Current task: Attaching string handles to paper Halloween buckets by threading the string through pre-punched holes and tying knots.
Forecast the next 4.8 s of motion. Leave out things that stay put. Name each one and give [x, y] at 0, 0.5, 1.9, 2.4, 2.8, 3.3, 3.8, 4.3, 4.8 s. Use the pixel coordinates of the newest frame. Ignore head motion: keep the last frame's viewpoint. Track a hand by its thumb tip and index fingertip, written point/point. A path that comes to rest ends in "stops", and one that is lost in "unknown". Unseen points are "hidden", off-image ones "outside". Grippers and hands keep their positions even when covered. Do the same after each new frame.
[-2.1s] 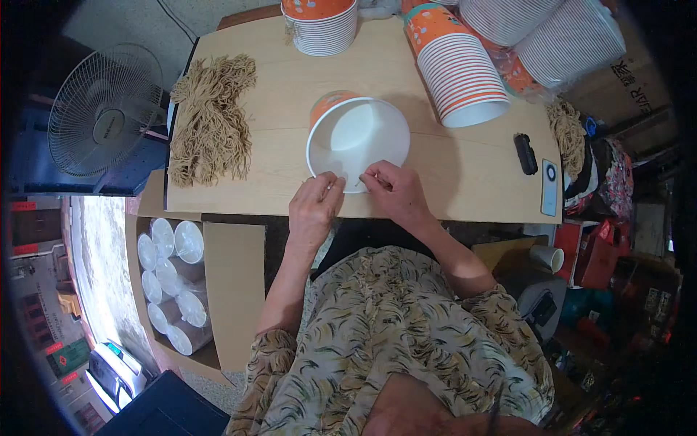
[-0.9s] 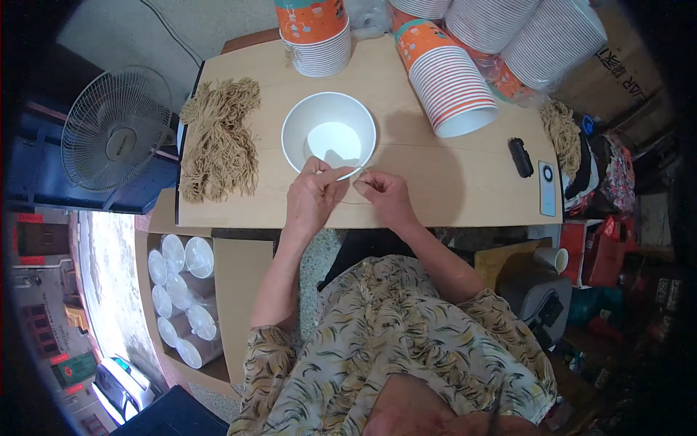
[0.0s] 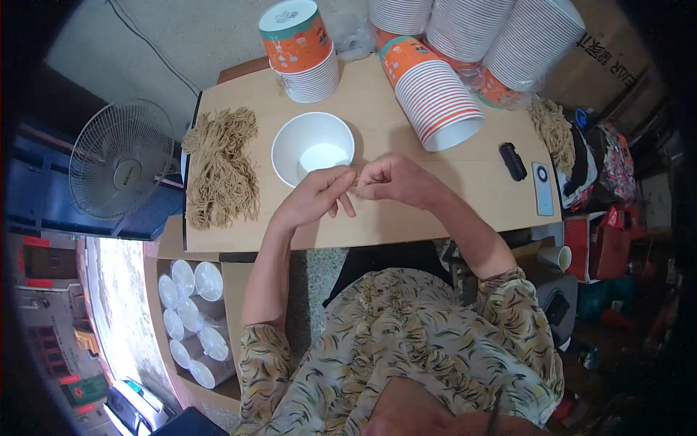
tan string handle: [356, 179] [366, 181] [359, 177] [347, 183] [348, 185] [344, 189] [350, 188] [352, 186] [360, 186]
left hand: [352, 177]/[359, 184] [352, 177]/[356, 194] [352, 185]/[357, 186] [343, 191]/[343, 181] [341, 192]/[340, 183] [335, 187]/[335, 186] [343, 189]/[344, 184] [347, 189]/[349, 184] [350, 194]/[353, 189]
right hand: [361, 196]/[365, 196] [374, 176]/[372, 165] [366, 169]/[367, 171] [352, 178]/[353, 180] [351, 180]/[354, 184] [356, 192]/[355, 183] [357, 188]/[359, 186] [355, 187]/[355, 191] [366, 175]/[366, 188]

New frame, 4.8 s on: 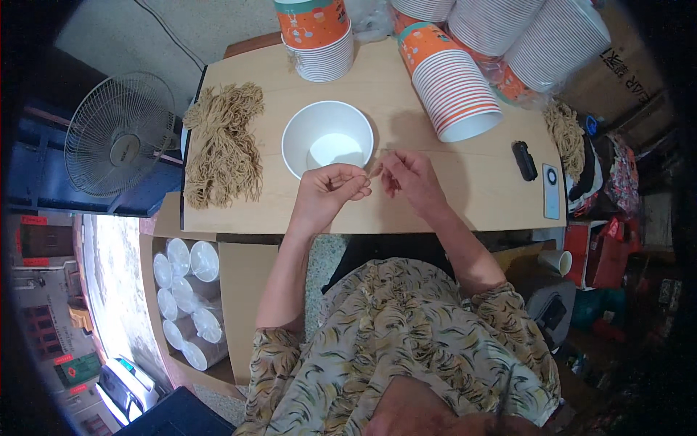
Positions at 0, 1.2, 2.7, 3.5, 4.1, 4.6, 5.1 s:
orange Halloween paper bucket: [328, 140] [328, 140] [328, 140] [312, 141] [312, 134] stops
tan string handle: [372, 172] [367, 182] [373, 184] [355, 139] [340, 104] stops
left hand: [361, 179]/[365, 174] [357, 183]/[357, 178] [363, 196]/[363, 189] [320, 188]/[322, 180] [368, 212]/[374, 211] [361, 221]/[360, 219] [327, 208]/[326, 203]
right hand: [380, 161]/[378, 174] [371, 173]/[368, 179] [383, 185]/[386, 188] [425, 163]/[415, 145] [417, 156]/[401, 148] [361, 217]/[360, 210] [382, 191]/[382, 188]

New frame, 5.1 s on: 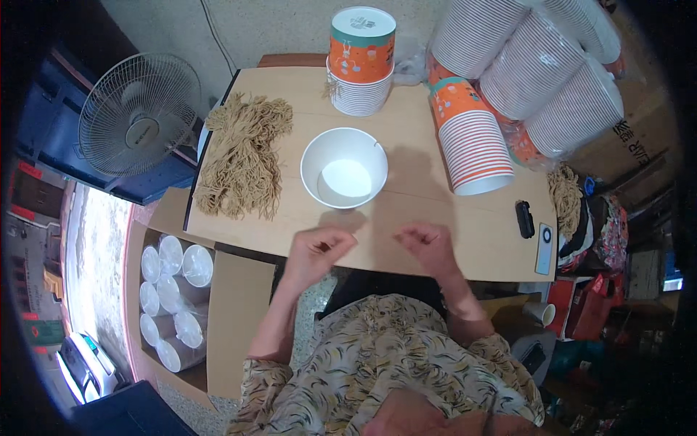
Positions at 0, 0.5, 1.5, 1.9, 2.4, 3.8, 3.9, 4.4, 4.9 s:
orange Halloween paper bucket: [344, 168] [340, 165] [342, 186] [345, 187] [327, 195] [349, 190] [351, 191] [346, 190] [332, 201]
tan string handle: [376, 144] [342, 165] [359, 176] [363, 175] [332, 174] [342, 179] [337, 177] [345, 178] [346, 170]
left hand: [347, 241]/[346, 237] [314, 197]/[316, 188] [320, 238]/[326, 224] [323, 237]/[329, 223] [334, 236]/[343, 228] [354, 222]/[352, 221] [352, 218]/[351, 219] [347, 213]/[347, 216] [348, 221]/[355, 221]
right hand: [399, 234]/[398, 230] [367, 172]/[369, 163] [349, 218]/[354, 218] [349, 222]/[353, 223] [351, 211]/[348, 206] [363, 233]/[361, 232] [362, 237]/[362, 235] [366, 254]/[368, 247] [353, 223]/[356, 217]

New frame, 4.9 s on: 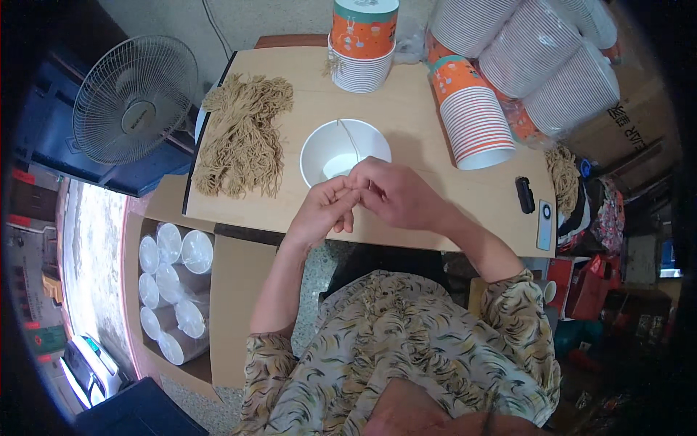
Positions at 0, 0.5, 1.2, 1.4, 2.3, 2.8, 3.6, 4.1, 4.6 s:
tan string handle: [352, 142] [352, 141] [352, 139] [355, 140] [369, 145] [374, 145] [375, 152] stops
left hand: [357, 192]/[363, 192] [348, 194]/[354, 196] [343, 193]/[349, 194] [345, 195]/[349, 193] [347, 192]/[344, 183] [343, 195]/[343, 191] [346, 192]/[346, 186] [351, 196]/[352, 190] [353, 194]/[354, 189]
right hand: [363, 193]/[366, 186] [368, 182]/[371, 181] [360, 176]/[361, 179] [357, 177]/[357, 180] [353, 183]/[358, 190] [352, 187]/[365, 193] [361, 202]/[362, 193] [363, 197]/[365, 194] [363, 193]/[364, 193]

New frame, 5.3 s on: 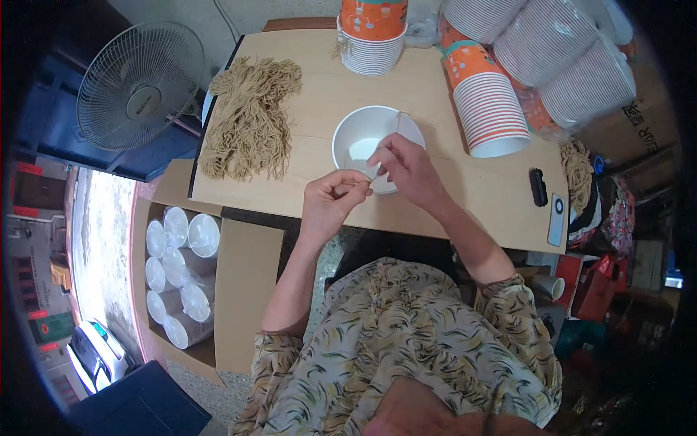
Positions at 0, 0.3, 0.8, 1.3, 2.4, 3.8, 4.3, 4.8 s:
orange Halloween paper bucket: [377, 148] [377, 148] [377, 148] [377, 148] [377, 148] [388, 102] [417, 40] outside
tan string handle: [395, 131] [397, 136] [397, 137] [407, 137] [411, 133] hidden hidden hidden
left hand: [364, 185]/[366, 179] [364, 186]/[365, 181] [365, 187]/[364, 182] [364, 184]/[363, 180] [374, 183]/[376, 174] [327, 142]/[342, 142] [364, 90]/[374, 92] outside
right hand: [380, 152]/[377, 160] [372, 178]/[374, 184] [375, 183]/[378, 186] [372, 177]/[373, 182] [378, 164]/[381, 169] [414, 166]/[442, 81] [472, 136]/[493, 8] [459, 1]/outside

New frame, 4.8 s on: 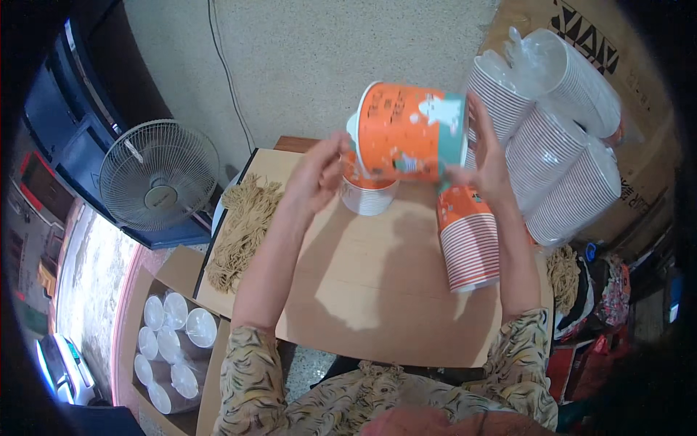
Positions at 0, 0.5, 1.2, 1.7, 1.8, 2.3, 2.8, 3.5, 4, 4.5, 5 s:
orange Halloween paper bucket: [411, 133] [382, 129] [375, 151] stops
orange Halloween paper bucket: hidden hidden hidden [482, 283] [484, 283] [480, 280] [487, 287] [496, 320] [393, 324] [383, 310] [382, 306]
left hand: [336, 138]/[346, 138] [329, 132]/[331, 128] [372, 219]/[373, 219] [448, 299]/[448, 292] [457, 295]/[455, 290] [456, 287]/[455, 285] [468, 299]/[467, 293] [470, 323]/[484, 301] [357, 300]/[370, 302] [345, 305]/[358, 306] [350, 299]/[359, 294]
right hand: [446, 170]/[471, 97] [380, 114]/[402, 86] [359, 135]/[400, 118] [514, 283]/[516, 279] [509, 284]/[512, 280] [503, 277]/[507, 272] [509, 283]/[512, 278] [519, 318]/[526, 293] [393, 361]/[431, 310] [375, 331]/[415, 286] [378, 314]/[407, 276]

